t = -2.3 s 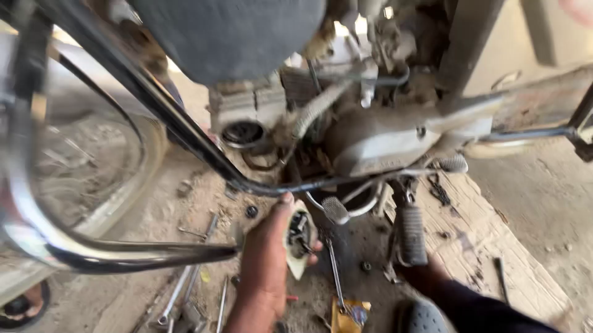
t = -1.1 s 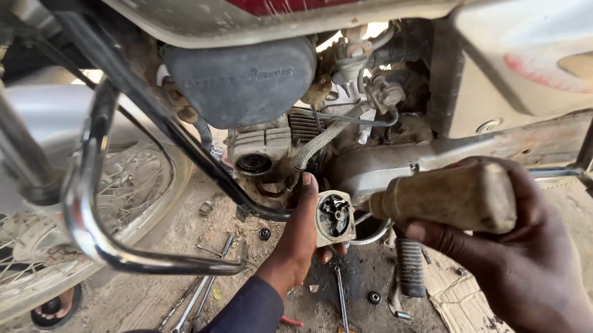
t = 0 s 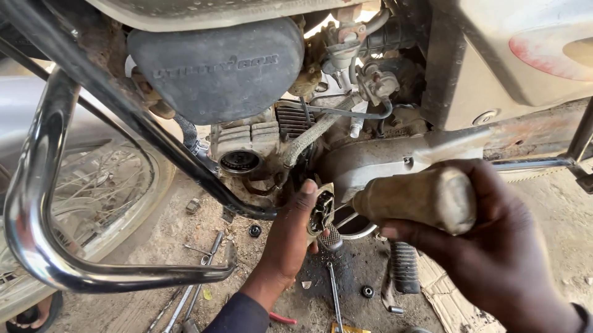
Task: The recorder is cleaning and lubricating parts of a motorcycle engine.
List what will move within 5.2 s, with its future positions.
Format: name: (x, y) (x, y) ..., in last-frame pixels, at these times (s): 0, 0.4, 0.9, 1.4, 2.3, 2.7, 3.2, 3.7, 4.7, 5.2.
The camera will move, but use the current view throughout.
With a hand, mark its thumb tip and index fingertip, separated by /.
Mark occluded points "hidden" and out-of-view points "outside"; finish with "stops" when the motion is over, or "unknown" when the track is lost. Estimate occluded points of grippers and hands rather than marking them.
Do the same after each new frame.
square metal engine cover with round recess: (322, 212) (322, 207) (325, 211) (319, 216) (328, 233) (322, 230) (317, 228) (317, 233) (304, 227) (312, 225)
dirty plastic squeeze bottle: (415, 200) (421, 194) (463, 172) (421, 193) (400, 196) (410, 196) (397, 204) (384, 212) (468, 294) (369, 326)
left hand: (305, 186)/(329, 192) (300, 183)/(333, 203) (313, 192)/(323, 191) (284, 183)/(333, 203) (295, 193)/(342, 225) (295, 194)/(338, 224) (287, 196)/(337, 217) (288, 199)/(334, 218) (273, 197)/(322, 211) (280, 193)/(328, 210)
right hand: (396, 224)/(425, 173) (394, 221)/(424, 175) (446, 185)/(467, 160) (398, 229)/(430, 176) (387, 232)/(411, 176) (393, 233)/(414, 179) (390, 236)/(410, 182) (384, 234)/(402, 181) (452, 285)/(472, 304) (374, 327)/(384, 320)

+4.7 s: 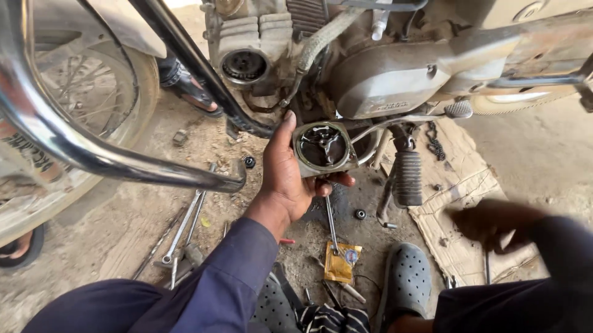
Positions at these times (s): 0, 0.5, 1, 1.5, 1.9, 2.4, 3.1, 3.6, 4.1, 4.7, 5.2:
square metal engine cover with round recess: (323, 148) (333, 145) (334, 146) (330, 142) (333, 145) (338, 152) (346, 157) (343, 161) (342, 163) (343, 167) (356, 173)
dirty plastic squeeze bottle: (477, 222) (372, 254) (384, 258) stops
cream toothbrush: (350, 290) (350, 290) (337, 270) (324, 250) (315, 235) (436, 182) (388, 162) (367, 176) (366, 177) (380, 172) (352, 186)
left hand: (290, 112)/(344, 132) (299, 106)/(352, 130) (300, 106)/(354, 129) (293, 105)/(349, 123) (297, 106)/(354, 127) (303, 112)/(358, 134) (314, 118)/(365, 141) (315, 130)/(359, 150) (315, 135)/(355, 152) (311, 136)/(359, 151) (324, 146)/(355, 166)
right hand: (455, 217)/(471, 234) (373, 256)/(381, 251) (341, 272)/(343, 259) (328, 265)/(331, 265) (328, 268)/(327, 255) (446, 208)/(436, 179) (407, 186)/(391, 151) (384, 186)/(361, 162) (380, 183)/(360, 157) (400, 198)/(381, 165) (377, 214)/(348, 190)

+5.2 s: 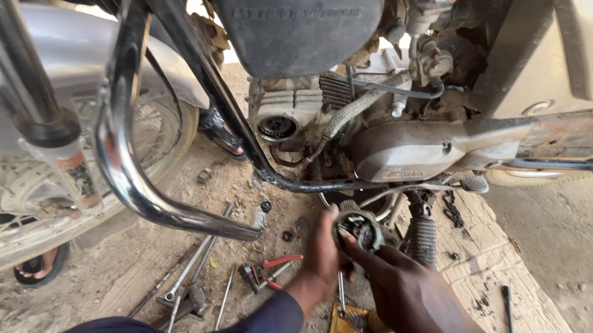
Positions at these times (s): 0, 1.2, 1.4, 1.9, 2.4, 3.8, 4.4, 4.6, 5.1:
square metal engine cover with round recess: (358, 232) (350, 231) (344, 229) (347, 230) (345, 230) (346, 235) (359, 252) stops
cream toothbrush: (354, 243) (358, 252) (350, 248) (350, 245) (390, 222) (379, 238) (387, 231) (375, 230) (369, 230)
left hand: (329, 205)/(357, 225) (325, 204)/(352, 218) (323, 203)/(351, 220) (323, 205)/(350, 219) (320, 202)/(356, 217) (326, 205)/(359, 222) (343, 213)/(374, 235) stops
right hand: (377, 274)/(350, 247) (385, 268)/(357, 252) (388, 269)/(358, 251) (390, 265)/(355, 243) (420, 245)/(400, 221) (409, 255)/(391, 235) (402, 234)/(391, 223) (398, 235)/(383, 221) (396, 236)/(383, 221)

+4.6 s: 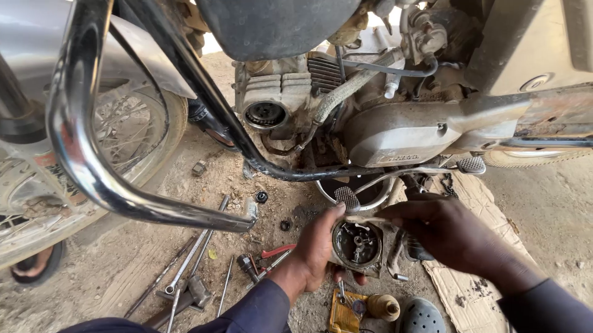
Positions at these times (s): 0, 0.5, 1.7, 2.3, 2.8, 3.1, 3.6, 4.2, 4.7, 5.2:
square metal engine cover with round recess: (358, 244) (358, 244) (355, 235) (350, 231) (355, 233) (356, 237) (350, 231) (332, 214) (331, 214) (340, 223)
cream toothbrush: (374, 219) (368, 219) (371, 222) (370, 222) (360, 235) (361, 233) (365, 245) (374, 228) (386, 220) (396, 206)
left hand: (341, 203)/(374, 225) (341, 200)/(374, 225) (332, 197)/(366, 224) (328, 197)/(360, 214) (331, 197)/(364, 225) (332, 197)/(364, 222) (317, 189)/(347, 206) (306, 189)/(338, 197) (304, 188)/(339, 200) (314, 190)/(348, 204)
right hand: (398, 223)/(383, 209) (396, 224)/(383, 209) (397, 230)/(382, 218) (391, 234)/(383, 219) (381, 248)/(369, 233) (385, 246)/(370, 235) (395, 252)/(379, 239) (391, 247)/(384, 228) (403, 245)/(392, 225) (412, 226)/(406, 212)

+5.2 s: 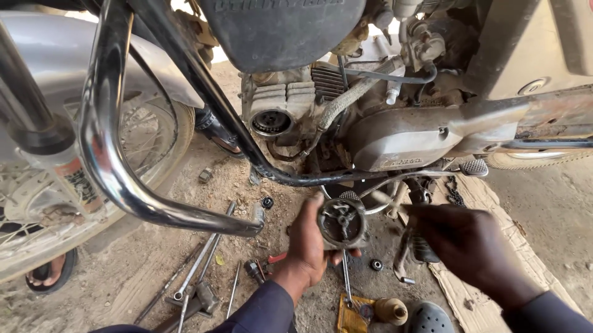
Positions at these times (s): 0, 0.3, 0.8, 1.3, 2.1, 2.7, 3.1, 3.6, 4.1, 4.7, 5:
square metal engine cover with round recess: (342, 223) (358, 232) (366, 244) (364, 243) (349, 220) (346, 218) (348, 220) (332, 208) (342, 209) (337, 213) (340, 215)
cream toothbrush: (397, 205) (383, 214) (376, 219) (370, 238) (385, 224) (379, 227) (357, 242) (372, 247) (355, 244) (406, 216) (405, 221)
left hand: (316, 191)/(350, 204) (331, 189)/(369, 213) (332, 192)/(383, 225) (322, 189)/(361, 203) (323, 196)/(365, 202) (320, 196)/(362, 198) (322, 197)/(362, 203) (306, 190)/(347, 191) (311, 190)/(350, 188) (308, 195)/(345, 192) (312, 193)/(349, 194)
right hand: (412, 224)/(406, 210) (399, 228)/(391, 215) (395, 231)/(385, 216) (399, 248)/(384, 236) (413, 244)/(404, 227) (405, 250)/(400, 236) (382, 261)/(370, 243) (390, 264)/(382, 252) (383, 264)/(376, 245) (428, 232)/(430, 223) (430, 232)/(426, 222)

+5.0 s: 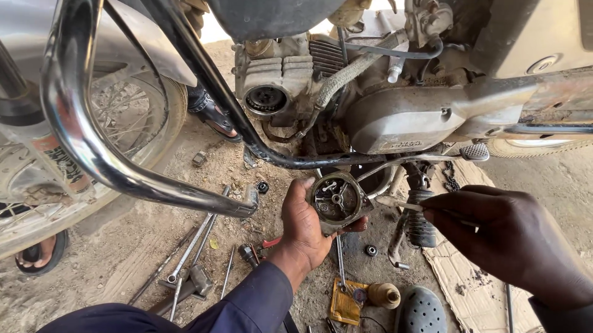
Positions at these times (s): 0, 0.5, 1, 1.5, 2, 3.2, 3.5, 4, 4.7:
square metal engine cover with round recess: (338, 200) (348, 211) (362, 225) (350, 215) (330, 197) (326, 186) (332, 178) (329, 167) (330, 177)
dirty plastic squeeze bottle: (383, 295) (383, 295) (383, 295) (383, 295) (383, 295) (388, 303) (377, 321) (512, 226) (507, 186)
cream toothbrush: (406, 205) (416, 184) (381, 203) (436, 188) (488, 190) (450, 279) stops
left hand: (309, 177)/(348, 179) (318, 184)/(362, 194) (324, 180)/(327, 183) (304, 170)/(348, 189) (293, 170)/(342, 180) (293, 164)/(332, 167) (311, 150)/(338, 161) (315, 152)/(326, 160) (310, 155)/(338, 156)
right hand: (431, 217)/(427, 207) (436, 201)/(435, 191) (392, 218)/(392, 207) (414, 205)/(415, 198) (499, 199)/(493, 202) (388, 315)/(370, 287) outside/(364, 314) (490, 268)/(440, 194) (498, 184)/(462, 160)

